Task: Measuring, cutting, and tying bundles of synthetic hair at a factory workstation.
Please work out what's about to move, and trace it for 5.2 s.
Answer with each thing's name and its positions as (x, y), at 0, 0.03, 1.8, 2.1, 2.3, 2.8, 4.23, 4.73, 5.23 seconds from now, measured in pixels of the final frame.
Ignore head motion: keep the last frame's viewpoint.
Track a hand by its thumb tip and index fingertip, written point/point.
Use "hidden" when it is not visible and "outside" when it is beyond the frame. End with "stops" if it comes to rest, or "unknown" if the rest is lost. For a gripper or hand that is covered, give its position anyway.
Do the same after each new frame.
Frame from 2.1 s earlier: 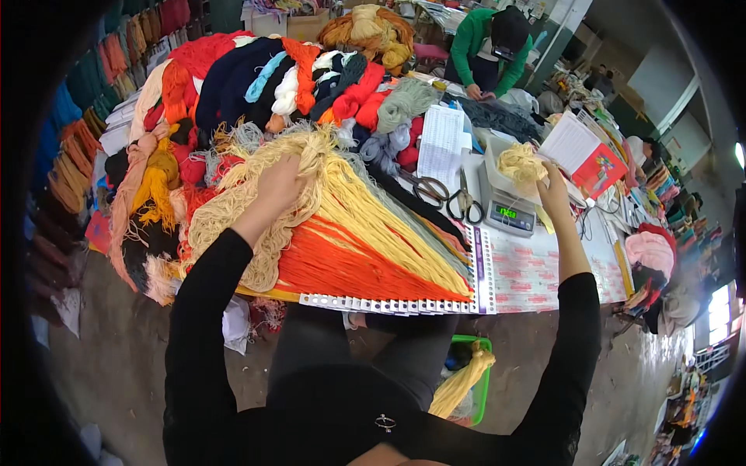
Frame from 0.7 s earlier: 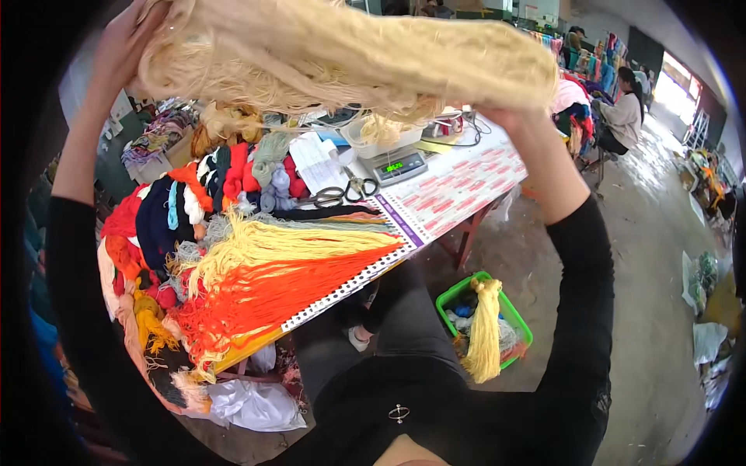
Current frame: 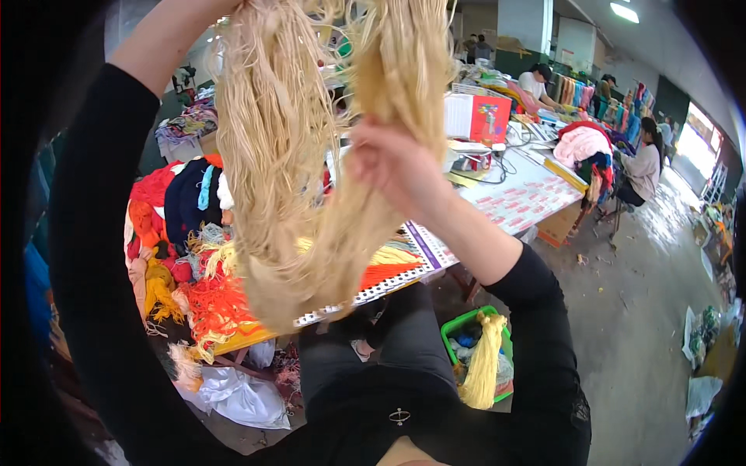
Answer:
large pale blonde skein: (297, 198) (297, 198) (493, 121) (514, 164) (517, 148) (506, 188) (559, 190) (545, 199) (549, 213)
left hand: outside outside (424, 137)/(432, 133) (448, 143)/(449, 118) (406, 122)/(410, 117) (415, 128)/(421, 97) (539, 198)/(539, 194) (528, 222)/(531, 201) (497, 196)/(506, 167)
right hand: (362, 133)/(357, 140) (375, 119)/(371, 123) (596, 158)/(593, 140) (615, 213)/(610, 183) (611, 175)/(608, 157) (614, 217)/(622, 192) (590, 173)/(581, 148) (581, 187)/(580, 157) (634, 249)/(624, 231)

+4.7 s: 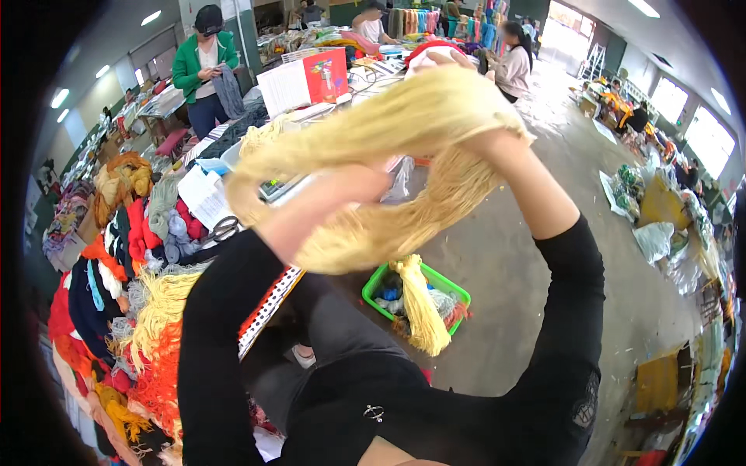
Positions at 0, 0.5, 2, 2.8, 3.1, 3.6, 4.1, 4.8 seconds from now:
large pale blonde skein: (390, 134) (403, 146) (346, 294) (347, 316) (344, 321) (314, 300) (340, 297) (345, 302)
large black-handled scissors: (237, 213) (237, 213) (237, 213) (232, 201) (230, 208) (314, 250) (340, 288) (346, 294)
left hand: (380, 166)/(377, 141) (338, 153)/(338, 117) (318, 219)/(310, 205) (340, 318)/(355, 331) (335, 327)/(351, 335) (277, 281)/(301, 301) (325, 304)/(319, 321) (335, 312)/(325, 327)
right hand: (429, 104)/(417, 72) (521, 146)/(501, 130) (344, 312)/(333, 323) (252, 215)/(254, 203) (251, 213)/(252, 201) (355, 281)/(354, 291) (363, 324)/(354, 327) (363, 331)/(360, 330)

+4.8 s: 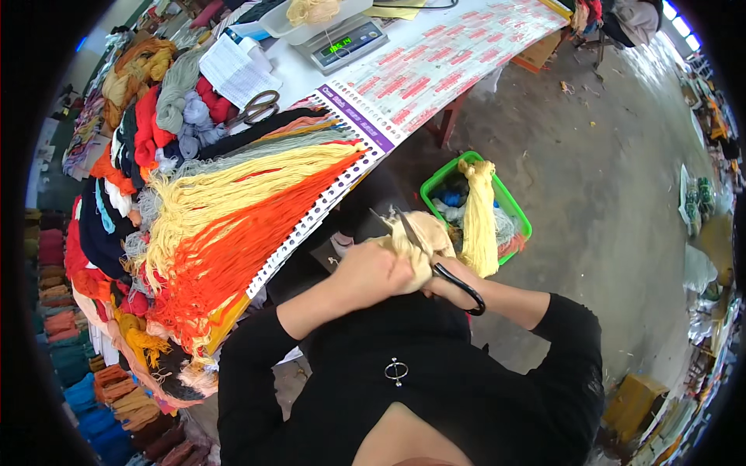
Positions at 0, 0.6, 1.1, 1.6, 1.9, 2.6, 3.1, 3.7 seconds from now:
large pale blonde skein: (416, 242) (420, 247) (292, 305) (316, 279) (287, 304) (281, 309) (265, 296) (253, 303)
large black-handled scissors: (431, 262) (486, 244) (489, 258) (426, 275) (375, 282) (391, 273) (386, 277) (336, 305)
left hand: (400, 258)/(382, 267) (406, 251)/(395, 260) unknown
right hand: (428, 284)/(424, 277) (474, 252)/(471, 255) (470, 249)/(474, 237) (432, 285)/(433, 271) (395, 287)/(394, 275) (401, 280)/(394, 270) (394, 282)/(389, 270) (358, 306)/(349, 296)

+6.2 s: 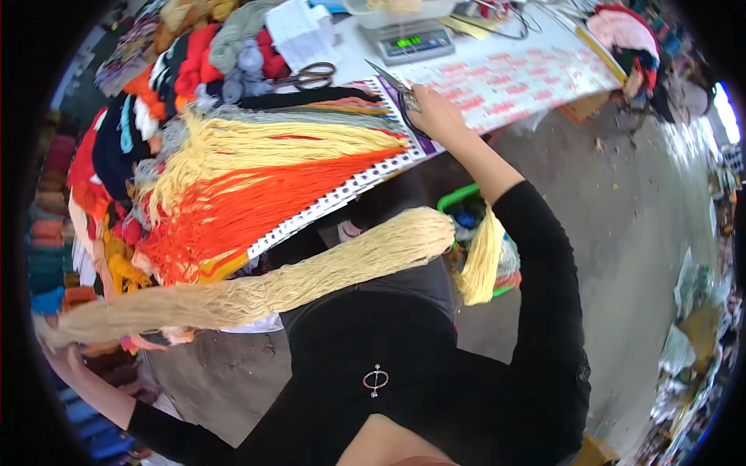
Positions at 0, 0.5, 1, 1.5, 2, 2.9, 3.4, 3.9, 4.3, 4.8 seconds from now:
large pale blonde skein: (268, 289) (294, 273) (400, 213) outside (535, 29) stops
large black-handled scissors: (403, 96) (387, 89) stops
thick knotted blonde bundle: (396, 5) (396, 5) (396, 5) (396, 5) (396, 5) (396, 5) outside outside (518, 91) outside
thin blonde bundle: hidden hidden hidden hidden hidden hidden outside hidden (174, 148) (84, 239)
right hand: (414, 112)/(418, 92) (202, 233)/(198, 229) (518, 199)/(498, 181) unknown

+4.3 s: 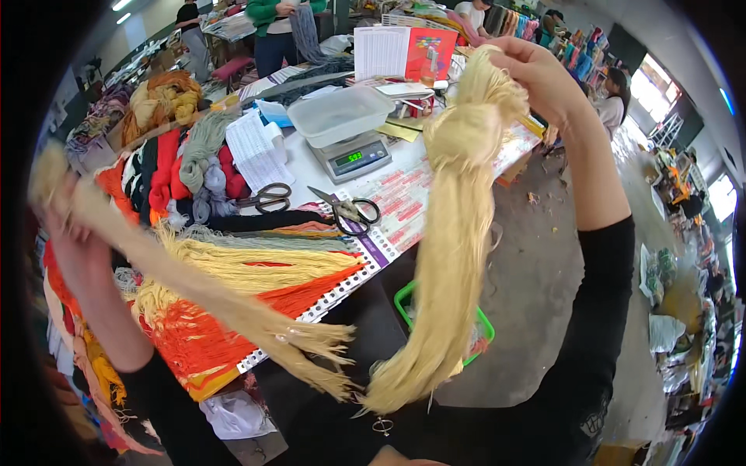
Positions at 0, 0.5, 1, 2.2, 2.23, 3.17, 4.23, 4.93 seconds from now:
large pale blonde skein: (468, 133) (468, 133) (468, 133) (469, 133) (469, 133) (493, 91) (583, 315) (542, 334)
thick knotted blonde bundle: (457, 216) (486, 56) (452, 145) (452, 145) (452, 145) (452, 145) (479, 169) (466, 171)
thin blonde bundle: (181, 274) (94, 336) (132, 367) (140, 348) (141, 347) (146, 332) (393, 234) (338, 272)
right hand: (492, 55)/(478, 48) (513, 42)/(519, 42) (462, 168)/(460, 167) (480, 135)/(473, 137) (481, 136)/(473, 139) (523, 45)/(510, 40) (623, 343)/(584, 296) (564, 380)/(533, 349)

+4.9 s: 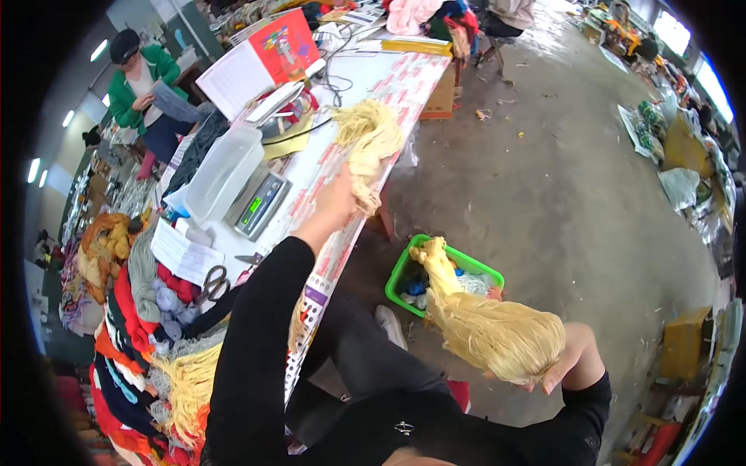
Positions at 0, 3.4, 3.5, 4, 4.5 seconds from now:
large pale blonde skein: (501, 336) (364, 91) (365, 87) (369, 98) (368, 98)
thick knotted blonde bundle: (371, 146) (324, 144) stops
thin blonde bundle: (296, 324) outside outside outside outside
left hand: (360, 193)/(348, 171) outside outside outside outside
right hand: (546, 389)/(493, 360) (349, 146)/(351, 135) (351, 143)/(351, 133) (347, 155)/(345, 153) (351, 156)/(341, 140)

